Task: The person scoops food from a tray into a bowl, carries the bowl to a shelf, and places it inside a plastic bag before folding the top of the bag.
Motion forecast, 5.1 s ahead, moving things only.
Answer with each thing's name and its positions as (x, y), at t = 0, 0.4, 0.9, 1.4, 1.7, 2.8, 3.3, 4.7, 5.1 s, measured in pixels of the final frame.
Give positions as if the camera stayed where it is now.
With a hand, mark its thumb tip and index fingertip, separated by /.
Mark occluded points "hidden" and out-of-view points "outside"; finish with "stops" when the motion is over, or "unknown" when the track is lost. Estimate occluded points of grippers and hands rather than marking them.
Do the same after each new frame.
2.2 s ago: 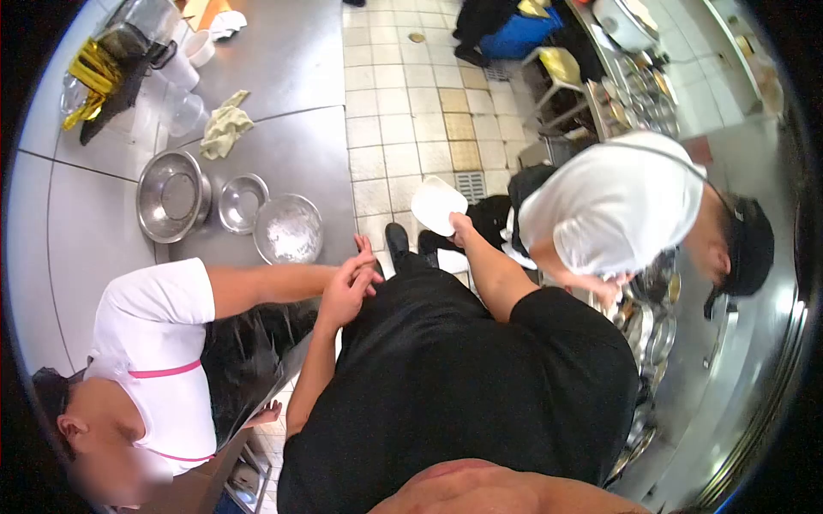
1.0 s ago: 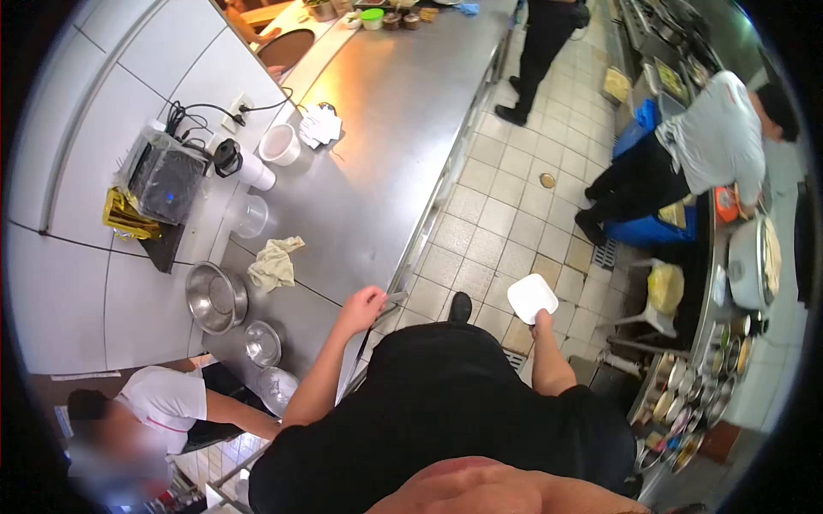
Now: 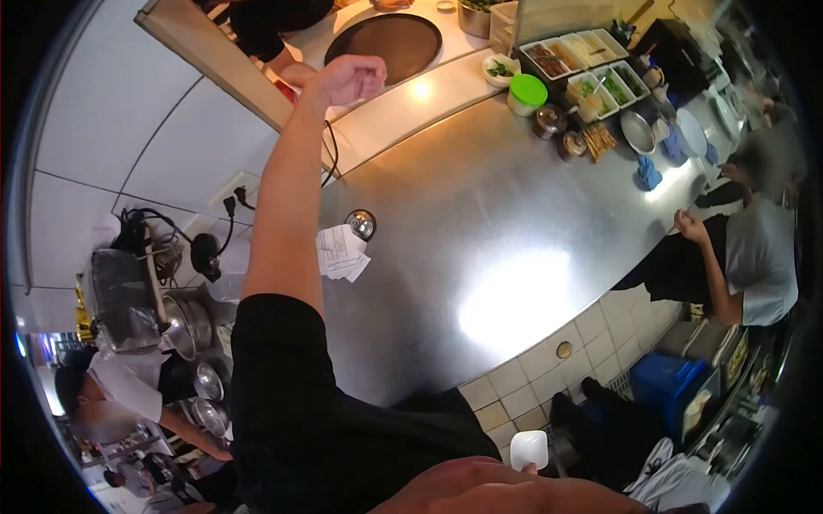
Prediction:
white square bowl: (529, 450) (538, 448) (528, 473) (524, 449) (525, 444) (519, 443) (522, 443) (523, 453) (518, 467)
metal serving spoon: hidden hidden hidden hidden hidden hidden hidden (415, 48) (596, 243)
left hand: (375, 78)/(369, 87) (391, 90)/(388, 93) (413, 123)/(409, 117) (410, 123)/(406, 116) (410, 124)/(406, 115) (411, 122)/(407, 115) (412, 123)/(408, 114) (424, 47)/(426, 51) (603, 243)/(600, 246)
right hand: (529, 451)/(527, 446) (542, 456)/(543, 451) (534, 478)/(541, 475) (534, 456)/(540, 453) (536, 450)/(543, 444) (531, 451)/(537, 447) (534, 449)/(540, 445) (532, 468)/(536, 464) (528, 477)/(532, 473)

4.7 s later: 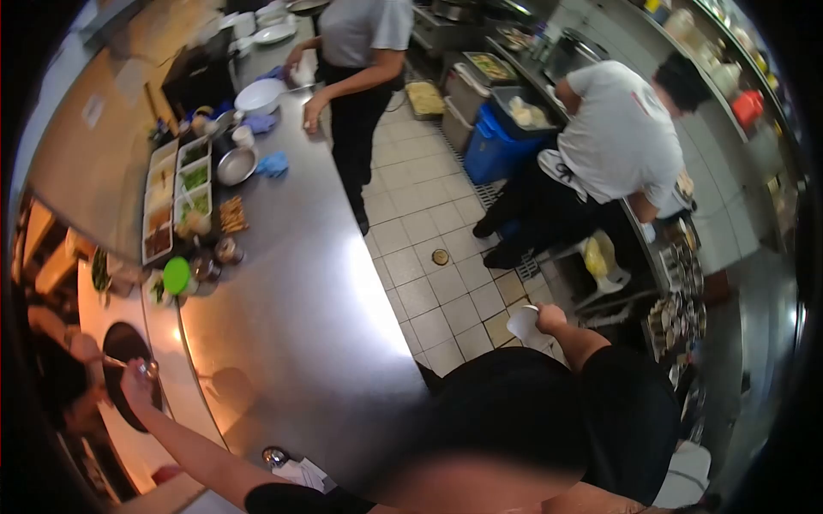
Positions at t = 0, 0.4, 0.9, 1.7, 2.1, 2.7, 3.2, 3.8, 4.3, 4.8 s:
white square bowl: (523, 323) (541, 322) (545, 291) hidden hidden (514, 115) (498, 80) stops
metal serving spoon: (131, 366) (296, 275) (449, 205) (489, 86) (477, 74) (488, 40) (485, 52) (482, 51) stops
left hand: (131, 359)/(134, 357) (297, 269)/(301, 270) (453, 199)/(451, 206) (488, 87)/(489, 90) (469, 70)/(468, 72) (486, 38)/(485, 41) (479, 46)/(483, 49) (478, 46)/(481, 48) (472, 47)/(475, 49) (475, 51)/(476, 55)
right hand: (541, 314)/(539, 308) (554, 311)/(551, 306) (557, 287)/(557, 283) (513, 215)/(516, 222) (499, 163)/(499, 169) (524, 115)/(526, 121) (512, 82)/(505, 87) stops

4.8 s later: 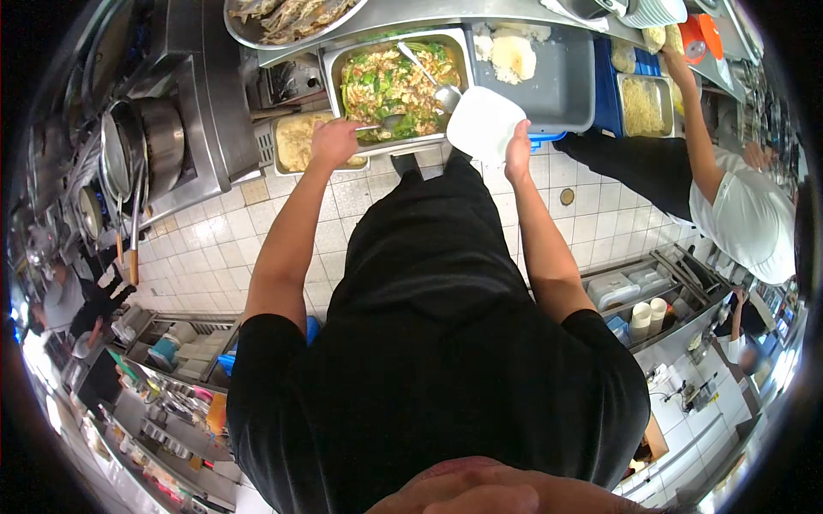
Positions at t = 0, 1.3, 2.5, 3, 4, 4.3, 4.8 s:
white square bowl: (485, 125) (419, 109) (495, 124) (493, 126) (488, 129) (496, 131) (503, 133)
metal serving spoon: (372, 126) (390, 101) (371, 118) (377, 117) (385, 115) (403, 118) (393, 114)
left hand: (352, 129)/(360, 124) (358, 115)/(365, 106) (345, 124)/(351, 118) (359, 119)/(369, 112) (365, 120)/(374, 112) (382, 121)/(388, 117) (371, 120)/(378, 115)
right hand: (528, 116)/(507, 117) (464, 85)/(441, 91) (540, 121)/(516, 115) unknown

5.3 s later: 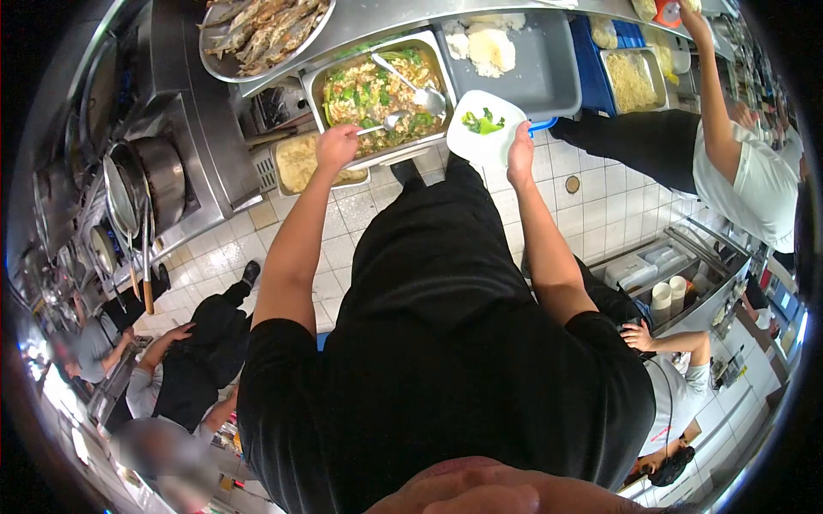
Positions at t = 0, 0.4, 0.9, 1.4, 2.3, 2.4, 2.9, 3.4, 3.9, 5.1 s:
white square bowl: (486, 127) (486, 128) (492, 127) (438, 113) (421, 114) (431, 113) (479, 119) (493, 122) (488, 123) (460, 118)
metal serving spoon: (375, 128) (393, 125) (395, 128) (371, 111) (372, 99) (352, 95) (376, 134) (396, 130) (376, 129) (395, 95)
left hand: (355, 132)/(361, 129) (374, 128)/(381, 122) (375, 129)/(383, 126) (347, 120)/(353, 113) (338, 121)/(348, 108) (328, 117)/(335, 107) (358, 139)/(363, 135) (386, 131)/(390, 130) (358, 130)/(364, 126) (366, 107)/(376, 104)
right hand: (527, 117)/(507, 116) (529, 117)/(509, 116) (533, 118)/(514, 116) (484, 91)/(458, 94) (465, 89)/(444, 93) (475, 92)/(454, 95) (524, 111)/(503, 106) (538, 118)/(515, 112) (530, 116)/(509, 112) (507, 103)/(484, 104)

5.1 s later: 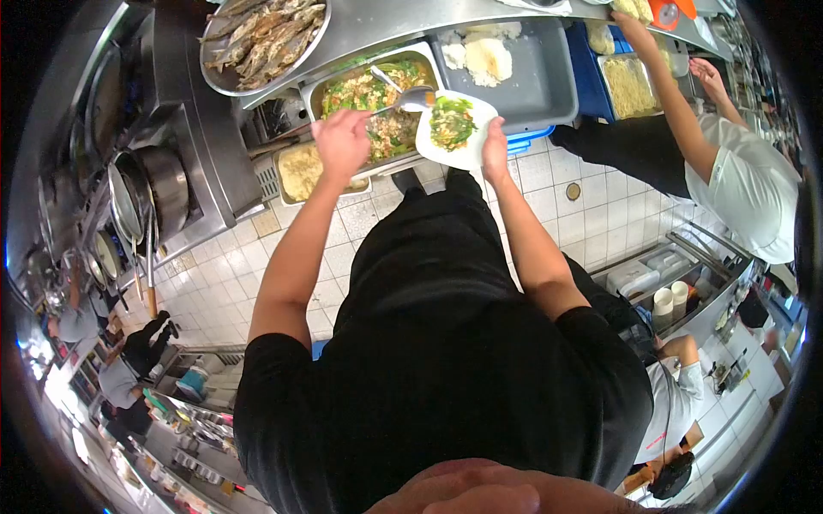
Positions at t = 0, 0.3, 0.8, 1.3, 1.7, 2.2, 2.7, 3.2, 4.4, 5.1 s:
white square bowl: (455, 128) (487, 128) (489, 136) (462, 132) (456, 133) (485, 139) (477, 133) hidden (448, 127) (479, 133)
metal serving spoon: (390, 108) (393, 135) (396, 135) (393, 126) (376, 112) (396, 131) (389, 126) (371, 106) (403, 115) (397, 134)
left hand: (361, 121)/(371, 117) (371, 139)/(379, 136) (383, 136)/(389, 134) (367, 132)/(374, 128) (354, 123)/(362, 118) (381, 136)/(389, 132) (369, 132)/(374, 128) (351, 121)/(359, 113) (374, 123)/(384, 117) (384, 139)/(387, 136)
right hand: (501, 113)/(479, 114) (530, 123)/(508, 118) (533, 132)/(512, 125) (505, 120)/(483, 120) (498, 118)/(476, 119) (527, 130)/(506, 128) (519, 123)/(498, 122) unknown

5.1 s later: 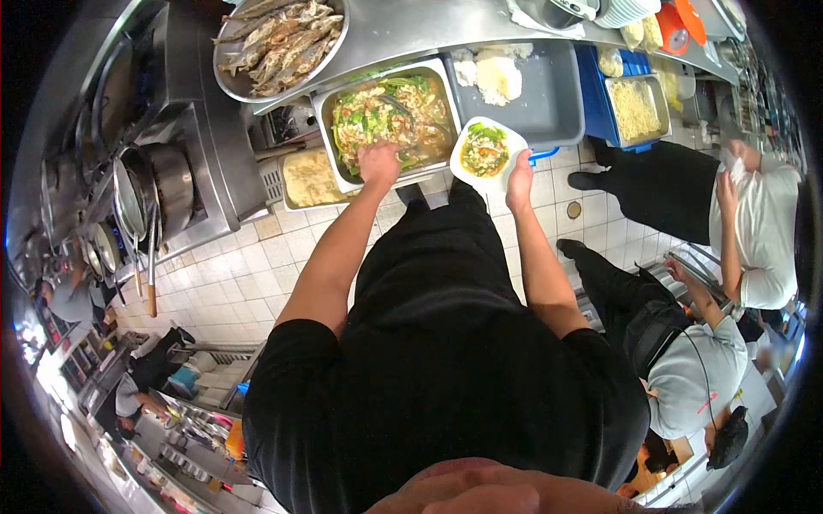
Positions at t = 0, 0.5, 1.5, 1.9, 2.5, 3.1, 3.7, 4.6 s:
white square bowl: (487, 153) (475, 150) (490, 153) (477, 152) (479, 151) (480, 154) (459, 144) (471, 149)
metal serving spoon: (406, 149) (399, 134) (408, 154) (399, 139) (399, 151) (399, 145) (346, 148) (358, 135)
left hand: (393, 154)/(397, 151) (377, 139)/(383, 134) (392, 156)/(397, 150) (378, 144)/(384, 140) (381, 155)/(388, 149) (378, 151)/(383, 147) (331, 157)/(332, 157) (346, 138)/(344, 143)
right hand: (528, 146)/(509, 142) (517, 140)/(496, 136) (532, 147)/(511, 142) (518, 142)/(499, 139) (519, 141)/(498, 137) (520, 143)/(502, 141) (501, 129)/(481, 128) (511, 136)/(492, 135)

